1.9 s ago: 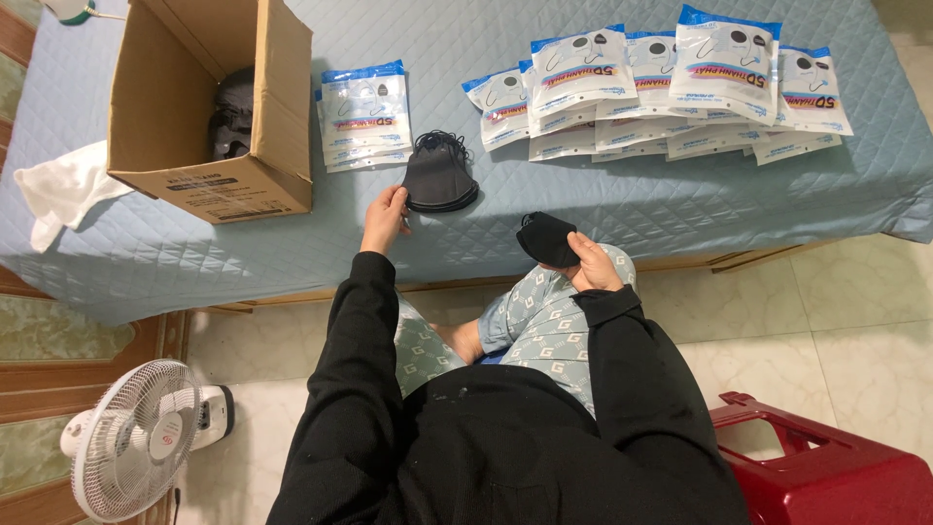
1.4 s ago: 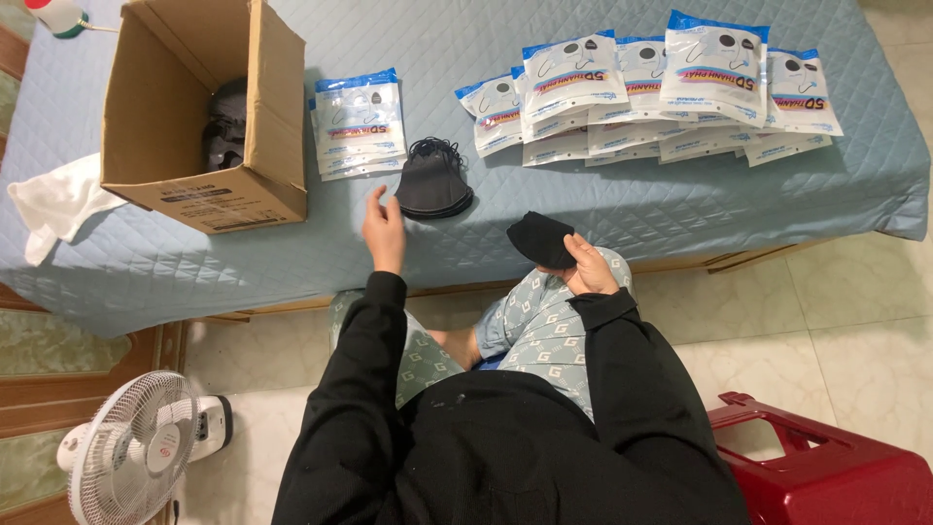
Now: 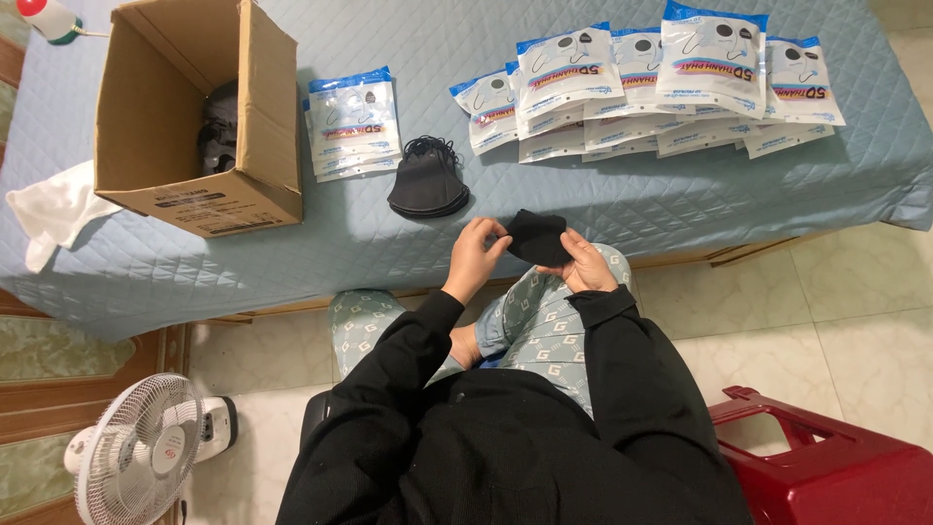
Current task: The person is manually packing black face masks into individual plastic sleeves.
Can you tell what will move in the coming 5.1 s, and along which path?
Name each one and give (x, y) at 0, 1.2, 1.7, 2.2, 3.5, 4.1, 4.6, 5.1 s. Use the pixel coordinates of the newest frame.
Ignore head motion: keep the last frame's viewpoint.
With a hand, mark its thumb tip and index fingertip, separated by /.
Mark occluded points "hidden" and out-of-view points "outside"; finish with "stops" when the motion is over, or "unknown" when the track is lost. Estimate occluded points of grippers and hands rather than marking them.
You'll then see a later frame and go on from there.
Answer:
black face mask: (538, 238) (523, 232) (458, 175) (438, 196) hidden hidden hidden hidden
stack of black face masks: (427, 182) (427, 182) (427, 182) (431, 177) (417, 205) (376, 194) stops
left hand: (510, 239)/(503, 237) (429, 196)/(426, 189) (427, 184)/(421, 161) (433, 200)/(411, 190) (444, 221)/(424, 176) (402, 200)/(389, 184) (405, 199)/(395, 187) (405, 201)/(394, 190)
right hand: (563, 233)/(551, 226) (552, 230)/(542, 218) (516, 176)/(497, 163) (446, 201)/(467, 180) (436, 207)/(433, 165) (387, 154)/(386, 141) (378, 162)/(382, 149) (381, 159)/(390, 156)

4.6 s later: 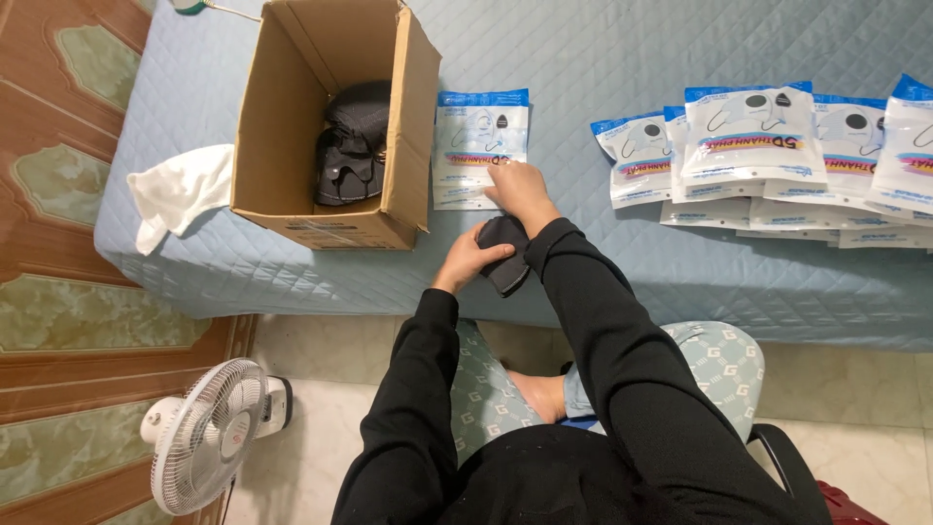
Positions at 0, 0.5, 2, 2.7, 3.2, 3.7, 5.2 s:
stack of black face masks: (504, 252) (501, 258) (579, 396) (624, 446) (630, 431) hidden hidden
white and blue plastic sleeve: (481, 147) (483, 149) (592, 284) (604, 308) (596, 306) (583, 299) (686, 214)
left hand: (521, 250)/(507, 229) (522, 252)/(507, 233) (552, 326)/(538, 282) (579, 330)/(548, 297) (563, 325)/(561, 314) (562, 304)/(557, 290) (564, 336)/(568, 320)
right hand: (487, 192)/(493, 178) (489, 188)/(499, 185) (576, 305)/(583, 306) (573, 330)/(579, 333) (587, 329)/(588, 327) (566, 341)/(573, 340) (695, 249)/(699, 268)

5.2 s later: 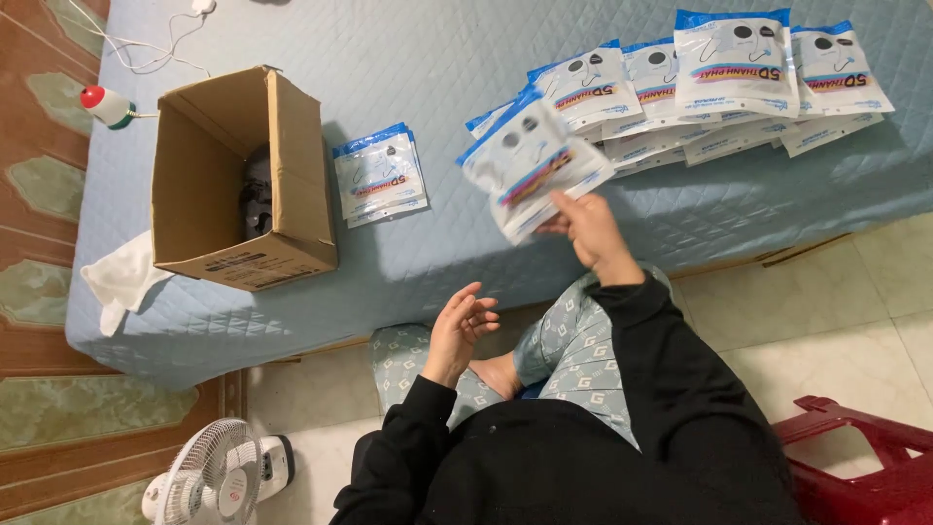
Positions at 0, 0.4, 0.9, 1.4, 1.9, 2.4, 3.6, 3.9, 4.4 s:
white and blue plastic sleeve: (534, 163) (648, 76) stops
bundle of black face masks: (258, 209) (258, 209) (258, 209) (258, 209) (258, 209) (281, 212) (253, 203) (195, 184) (345, 246)
left hand: (470, 297)/(477, 284) (466, 301)/(472, 290) (440, 296)/(446, 284) (189, 235)/(195, 217) (236, 203)/(242, 200) (280, 226)/(266, 227) (255, 208)/(206, 187) (194, 197)/(129, 148) (345, 263)/(306, 187)
right hand: (548, 189)/(561, 205) (661, 93)/(653, 106) (468, 222)/(467, 205) (406, 267)/(420, 211) (411, 267)/(425, 212) (411, 267)/(427, 212) (410, 270)/(424, 215) (408, 265)/(422, 209) (418, 251)/(397, 237)

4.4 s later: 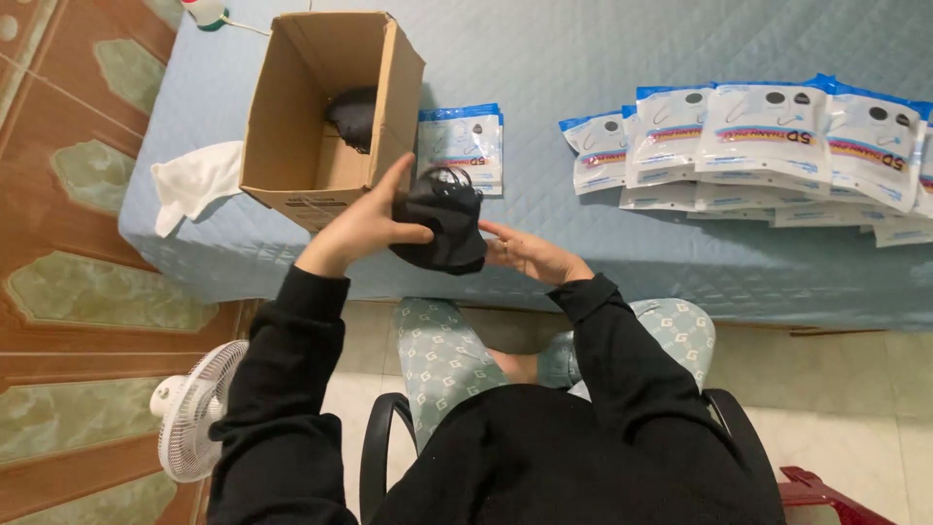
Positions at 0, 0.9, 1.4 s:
bundle of black face masks: (440, 223) (520, 265) (552, 285)
left hand: (440, 241)/(416, 154) (528, 280)/(497, 251) (557, 303)/(542, 273)
right hand: (499, 243)/(475, 222) (539, 272)/(530, 262) (576, 274)/(548, 281)

